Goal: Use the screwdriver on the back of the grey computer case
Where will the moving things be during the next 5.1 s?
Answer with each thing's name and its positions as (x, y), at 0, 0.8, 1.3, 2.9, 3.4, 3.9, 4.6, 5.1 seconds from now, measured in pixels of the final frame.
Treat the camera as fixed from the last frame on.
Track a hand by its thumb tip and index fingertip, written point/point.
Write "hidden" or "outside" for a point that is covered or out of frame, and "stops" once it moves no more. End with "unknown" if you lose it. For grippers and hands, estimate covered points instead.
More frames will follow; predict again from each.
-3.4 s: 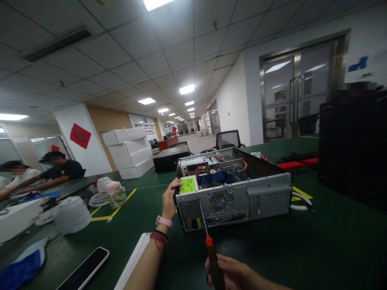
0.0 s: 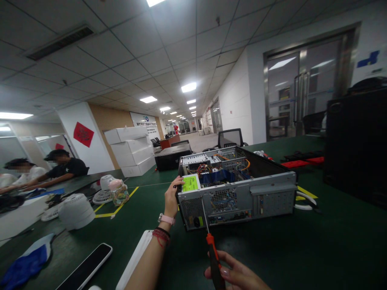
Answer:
red and black screwdriver: hidden (212, 240) hidden hidden hidden hidden (199, 262) (198, 260)

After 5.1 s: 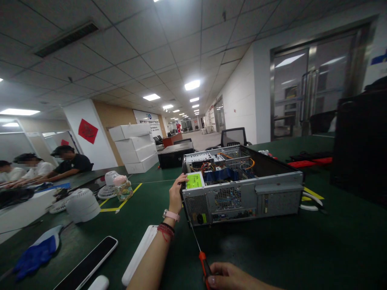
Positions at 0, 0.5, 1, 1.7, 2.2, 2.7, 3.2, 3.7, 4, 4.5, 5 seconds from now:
right hand: (208, 280)/(206, 277) (215, 287)/(206, 280) (214, 284)/(209, 273) (217, 281)/(205, 270) unknown

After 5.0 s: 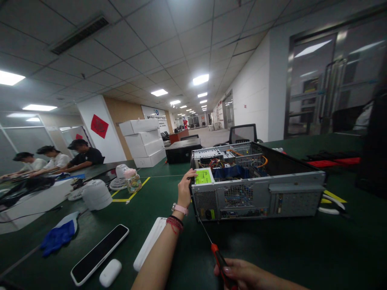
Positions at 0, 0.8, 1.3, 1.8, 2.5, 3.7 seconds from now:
right hand: (223, 268)/(217, 272) (224, 269)/(217, 273) (227, 263)/(213, 272) (222, 269)/(215, 269) (224, 273)/(212, 268) (224, 278)/(213, 265)

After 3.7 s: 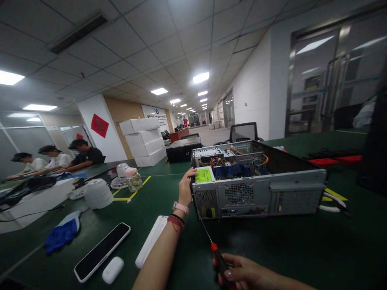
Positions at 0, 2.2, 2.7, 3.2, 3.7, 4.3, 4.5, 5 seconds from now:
left hand: (189, 176)/(197, 176) (191, 174)/(195, 168) (188, 179)/(198, 174) stops

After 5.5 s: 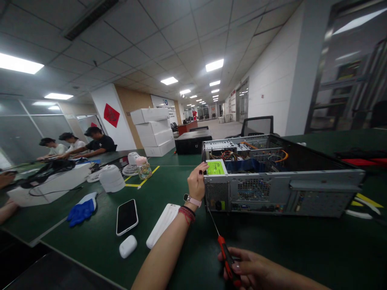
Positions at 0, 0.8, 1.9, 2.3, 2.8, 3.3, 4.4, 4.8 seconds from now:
red and black screwdriver: (221, 241) (221, 241) (222, 241) (222, 242) (232, 247) (233, 247) (239, 248) (239, 248)
right hand: (232, 268)/(220, 258) (232, 269)/(221, 255) (231, 264)/(222, 256) (236, 264)/(219, 256) (235, 270)/(228, 264) (235, 269)/(228, 263) (234, 260)/(237, 264) (238, 264)/(240, 269)

